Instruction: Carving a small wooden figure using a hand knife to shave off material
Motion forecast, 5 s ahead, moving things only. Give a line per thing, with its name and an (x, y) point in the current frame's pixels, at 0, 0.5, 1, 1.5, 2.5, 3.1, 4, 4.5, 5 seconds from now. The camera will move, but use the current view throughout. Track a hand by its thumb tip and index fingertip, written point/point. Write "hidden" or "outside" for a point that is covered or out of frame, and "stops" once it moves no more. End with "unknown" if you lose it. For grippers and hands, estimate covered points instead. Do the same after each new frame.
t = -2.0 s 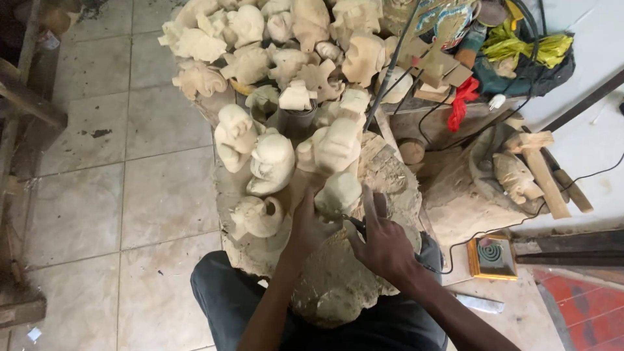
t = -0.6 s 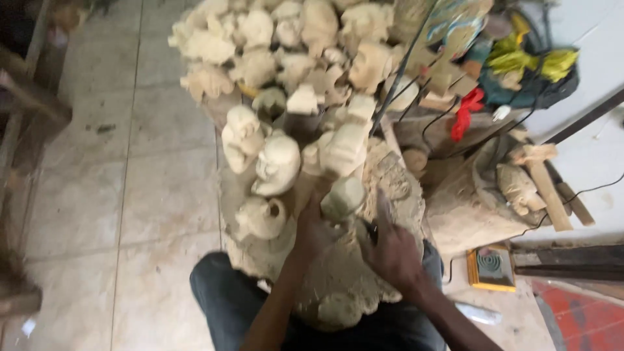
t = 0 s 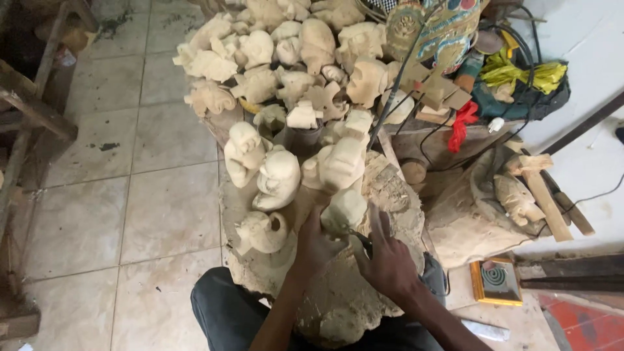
dark-handled carving knife: (365, 242) (364, 241) (364, 240) (366, 238) (363, 243) (366, 244) (392, 237) (366, 235) (360, 234)
right hand: (349, 239)/(370, 202) (350, 240)/(374, 200) (350, 239)/(372, 200) (359, 244)/(377, 200) (349, 242)/(374, 203) (354, 243)/(376, 205) (381, 243)/(387, 205) (354, 236)/(366, 195) (346, 237)/(364, 192)

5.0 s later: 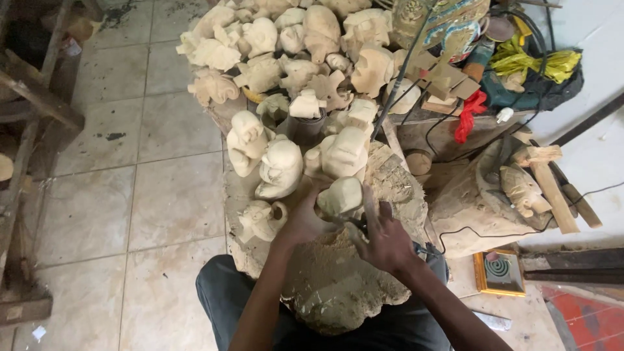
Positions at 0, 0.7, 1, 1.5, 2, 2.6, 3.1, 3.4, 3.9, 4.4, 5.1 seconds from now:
dark-handled carving knife: (359, 224) (356, 222) (363, 220) (361, 223) (362, 221) (356, 224) (357, 223) (361, 221) (363, 223) (368, 224) (400, 222)
right hand: (345, 227)/(363, 182) (342, 225)/(364, 180) (351, 220)/(370, 177) (346, 226)/(367, 178) (349, 221)/(370, 178) (336, 226)/(355, 183) (345, 228)/(371, 179) (346, 225)/(374, 177) (351, 225)/(373, 179) (356, 227)/(369, 183) (389, 228)/(383, 203)

